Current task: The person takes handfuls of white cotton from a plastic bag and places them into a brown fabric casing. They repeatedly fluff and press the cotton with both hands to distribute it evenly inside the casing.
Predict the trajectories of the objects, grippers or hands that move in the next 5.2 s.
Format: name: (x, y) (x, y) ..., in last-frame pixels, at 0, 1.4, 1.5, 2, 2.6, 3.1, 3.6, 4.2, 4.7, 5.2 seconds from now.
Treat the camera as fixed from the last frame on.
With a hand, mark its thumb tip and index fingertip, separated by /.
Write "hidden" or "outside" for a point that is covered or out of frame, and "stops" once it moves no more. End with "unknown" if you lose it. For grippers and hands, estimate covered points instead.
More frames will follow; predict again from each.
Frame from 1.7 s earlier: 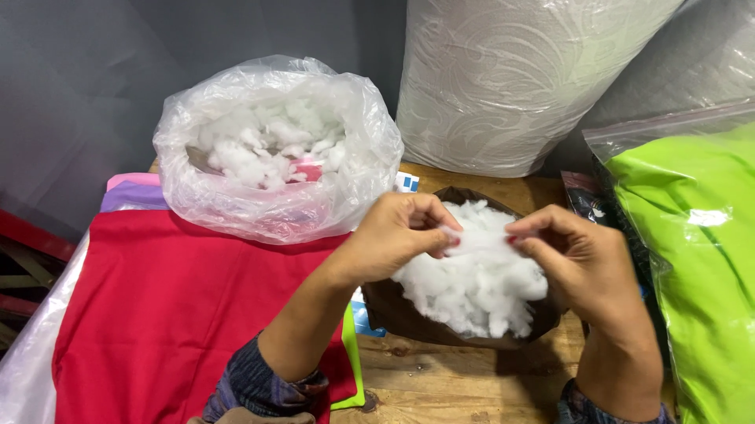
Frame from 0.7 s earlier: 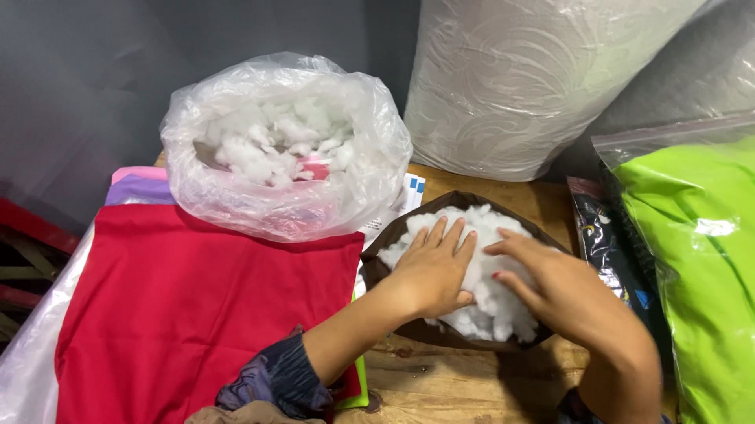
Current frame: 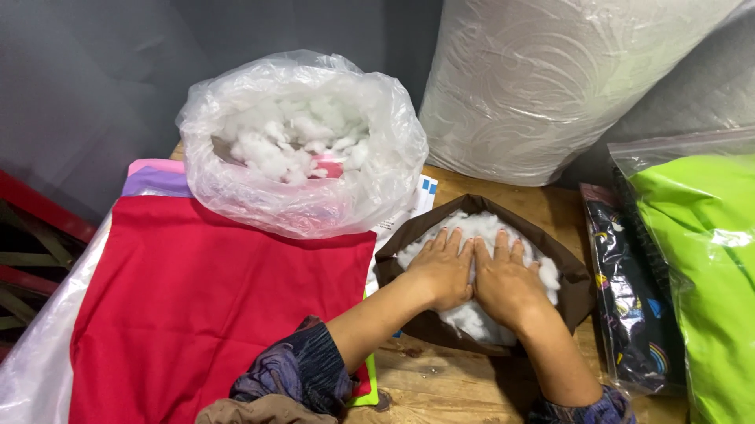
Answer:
handful of white cotton: hidden (275, 135) (269, 125) (295, 122) (311, 106) (346, 99) (402, 110) (495, 229) (491, 228) (483, 228)
left hand: (472, 291)/(469, 244) (282, 158)/(284, 147) (273, 144)/(282, 133) (270, 133)/(273, 115) (275, 130)/(264, 121) (299, 153)/(315, 145) (306, 125)/(288, 94) (519, 285)/(499, 193) (491, 231)/(488, 214) (485, 233)/(476, 222)
right hand: (470, 290)/(482, 245) (300, 168)/(298, 161) (297, 157)/(295, 143) (312, 127)/(318, 104) (359, 101)/(359, 83) (367, 108)/(374, 98) (418, 116)/(420, 108) (505, 217)/(504, 208) (526, 257)/(516, 212) (518, 270)/(525, 220)

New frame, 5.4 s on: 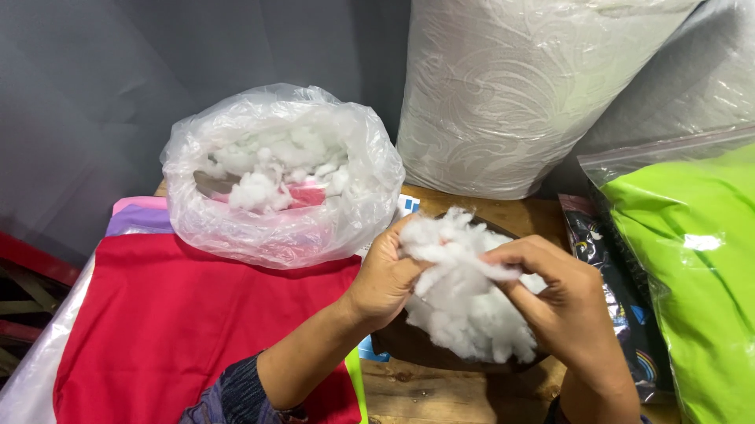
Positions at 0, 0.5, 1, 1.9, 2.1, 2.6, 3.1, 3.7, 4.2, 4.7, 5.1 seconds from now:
handful of white cotton: (451, 250) (423, 238) (443, 248) (423, 244) (445, 252) (446, 255) (408, 228) (425, 256) (414, 244) (429, 245) (415, 241)
left hand: (448, 258)/(440, 237) (424, 249)/(411, 233) (455, 275)/(450, 247) (453, 260)/(434, 277) (460, 284)/(464, 247) (456, 282)/(446, 256) (429, 237)/(408, 258) (442, 288)/(449, 264) (437, 269)/(434, 250) (445, 265)/(447, 244) (445, 263)/(439, 252)
right hand: (497, 276)/(486, 265) (584, 254)/(600, 240) (478, 265)/(473, 251) (550, 252)/(550, 232) (486, 286)/(467, 234) (528, 264)/(523, 261) (527, 271)/(521, 253) (505, 275)/(497, 239) (545, 265)/(537, 255) (459, 285)/(460, 258) (516, 274)/(513, 268)

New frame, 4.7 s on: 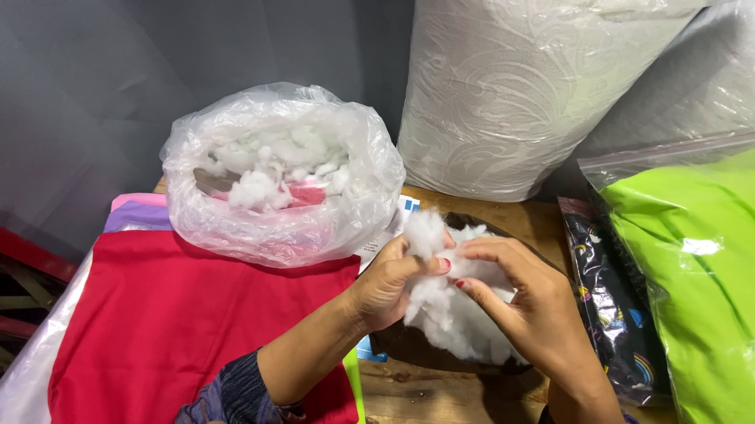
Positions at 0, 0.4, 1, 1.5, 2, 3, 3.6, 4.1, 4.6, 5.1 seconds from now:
handful of white cotton: (431, 245) (417, 241) (444, 252) (430, 245) (401, 223) (425, 238) (407, 227) (386, 220) (397, 224) (433, 236)
left hand: (446, 265)/(448, 244) (446, 263)/(440, 252) (465, 279)/(467, 254) (457, 263)/(452, 258) (425, 221)/(426, 223) (449, 246)/(444, 235) (436, 231)/(429, 227) (410, 211)/(411, 213) (424, 223)/(419, 217) (455, 266)/(446, 233)
right hand: (460, 285)/(462, 258) (518, 275)/(514, 269) (499, 277)/(495, 271) (510, 278)/(504, 268) (450, 316)/(444, 284) (467, 290)/(452, 276) (529, 278)/(538, 277) (459, 322)/(445, 318) (529, 299)/(527, 286) (466, 293)/(457, 290)

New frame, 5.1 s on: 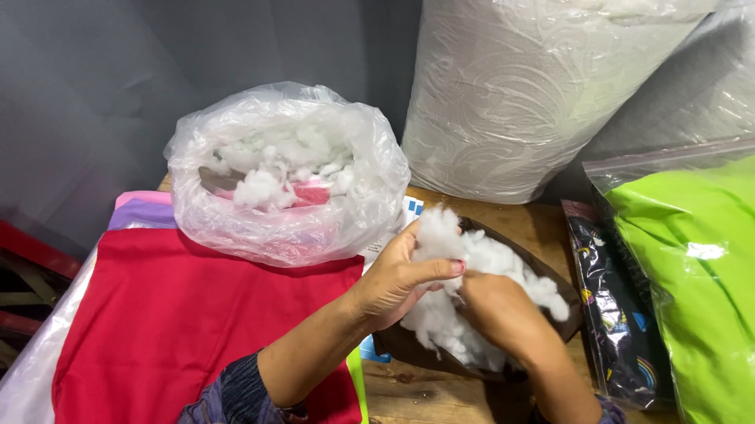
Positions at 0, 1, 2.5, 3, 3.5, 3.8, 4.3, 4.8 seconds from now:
handful of white cotton: (439, 238) (466, 273) (482, 270) (523, 308) (491, 328) (520, 304) (483, 271) (465, 289)
left hand: (461, 268)/(451, 236) (469, 289)/(482, 266) (485, 290)/(485, 251) (504, 305)/(494, 267) (488, 344)/(488, 334) (486, 310)/(489, 297) (438, 272)/(445, 268) (456, 305)/(454, 291)
right hand: (469, 295)/(460, 292) (494, 294)/(486, 277) (513, 289)/(506, 269) (590, 328)/(581, 319) (535, 344)/(539, 305) (600, 324)/(611, 277) (588, 267)/(581, 250) (464, 295)/(457, 253)

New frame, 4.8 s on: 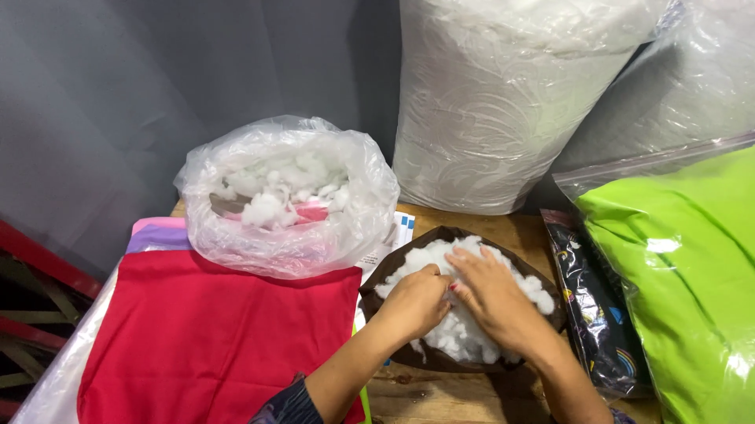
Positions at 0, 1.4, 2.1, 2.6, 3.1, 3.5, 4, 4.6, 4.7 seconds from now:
handful of white cotton: (454, 289) (450, 272) (458, 268) (470, 273) (510, 265) (469, 274) (488, 277) (494, 272) (482, 276)
left hand: (448, 305)/(445, 292) (462, 295)/(466, 238) (460, 276)/(457, 255) (444, 252)/(474, 249) (450, 273)/(466, 240) (457, 276)/(482, 263) (467, 276)/(463, 241) (449, 270)/(471, 255) (459, 271)/(474, 258)
right hand: (453, 293)/(445, 256) (473, 283)/(468, 273) (497, 267)/(494, 252) (492, 274)/(491, 259) (548, 264)/(556, 249) (479, 289)/(478, 268) (482, 288)/(487, 275) (490, 288)/(499, 249) (485, 295)/(485, 250)

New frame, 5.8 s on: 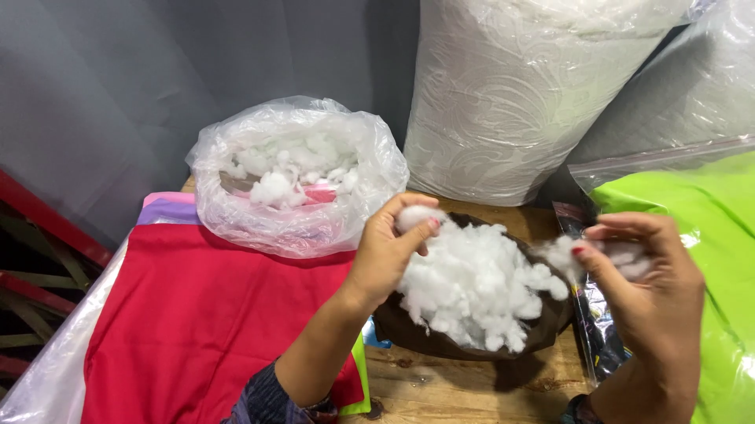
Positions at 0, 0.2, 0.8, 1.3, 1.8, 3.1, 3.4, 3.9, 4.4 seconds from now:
handful of white cotton: (564, 256) (490, 251) (466, 284) (481, 269) stops
left hand: (437, 223)/(436, 206) (461, 257)/(469, 220) (463, 304)/(455, 273) (463, 280)/(460, 235) (484, 285)/(486, 246) (468, 308)/(470, 263) (469, 302)/(469, 263) (446, 263)/(457, 230) (453, 257)/(475, 243)
right hand: (577, 252)/(604, 223) (500, 271)/(503, 242) (477, 284)/(464, 267) (550, 281)/(548, 251) (561, 282)/(555, 254) (467, 308)/(468, 265) (464, 301)/(467, 262) (418, 311)/(425, 297) (454, 283)/(459, 265)

